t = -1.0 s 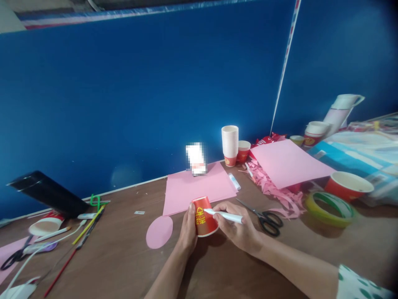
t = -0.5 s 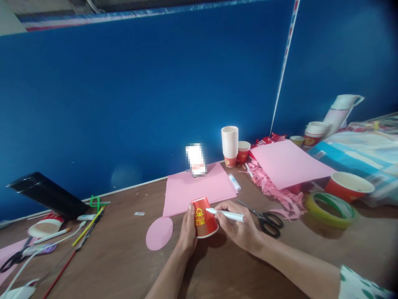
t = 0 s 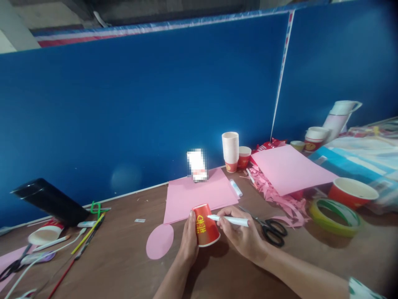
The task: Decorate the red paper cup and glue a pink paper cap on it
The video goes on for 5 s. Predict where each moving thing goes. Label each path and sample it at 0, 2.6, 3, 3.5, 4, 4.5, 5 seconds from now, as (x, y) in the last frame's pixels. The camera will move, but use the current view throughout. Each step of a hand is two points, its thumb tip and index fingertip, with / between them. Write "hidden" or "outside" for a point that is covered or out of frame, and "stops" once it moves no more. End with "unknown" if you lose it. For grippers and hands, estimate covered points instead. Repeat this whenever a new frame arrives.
red paper cup with yellow print: (206, 226) (201, 221) (199, 216) (203, 211) (203, 212) (205, 214) (207, 215)
left hand: (194, 212)/(205, 215) (188, 210)/(201, 208) (187, 211)/(198, 204) (196, 213)/(201, 206) (193, 212)/(204, 205) (199, 216)/(201, 207) (203, 216)/(204, 207)
right hand: (223, 216)/(221, 222) (223, 215)/(216, 213) (218, 224)/(210, 212) (222, 214)/(213, 206) (226, 216)/(217, 211) stops

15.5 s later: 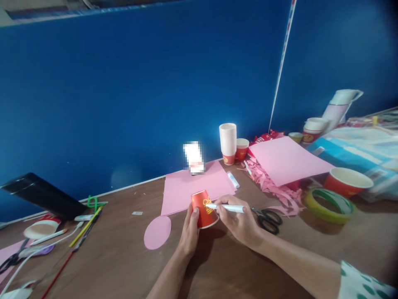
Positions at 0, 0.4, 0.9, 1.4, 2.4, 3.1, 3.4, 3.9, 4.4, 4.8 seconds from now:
red paper cup with yellow print: (203, 209) (203, 209) (203, 208) (203, 208) (202, 209) (197, 206) (200, 204) (197, 206) (199, 199) (199, 199)
white marker pen: (225, 208) (224, 209) (226, 207) (225, 209) (231, 206) (216, 211) (219, 206) (217, 210) (219, 205) (220, 205)
left hand: (197, 208)/(200, 199) (197, 208)/(200, 199) (197, 208)/(201, 200) (197, 208)/(200, 200) (193, 206)/(200, 199) (186, 204)/(197, 200) (190, 205)/(196, 200) (186, 203)/(192, 202) (188, 205)/(191, 194) (201, 211)/(194, 195)
right hand: (219, 206)/(217, 209) (219, 206)/(216, 210) (220, 205)/(217, 207) (220, 206)/(217, 209) (224, 203)/(219, 200) (214, 215)/(205, 204) (216, 212)/(208, 201) (211, 217)/(205, 204) (212, 210)/(208, 199) (214, 211)/(209, 199)

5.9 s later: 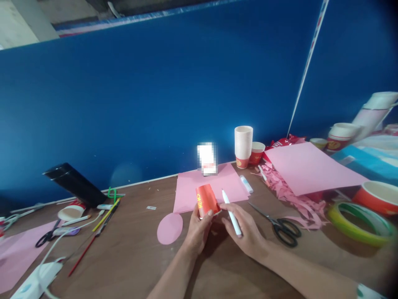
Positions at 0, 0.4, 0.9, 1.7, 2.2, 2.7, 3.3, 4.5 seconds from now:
red paper cup with yellow print: (208, 202) (207, 201) (210, 204) (208, 207) (208, 207) (208, 206) (208, 207) (206, 210)
left hand: (211, 210)/(210, 197) (192, 202)/(208, 195) (199, 202)/(209, 196) (197, 201)/(211, 200) (198, 201)/(212, 199) (205, 207)/(209, 199) (207, 208)/(207, 195) (196, 201)/(210, 201)

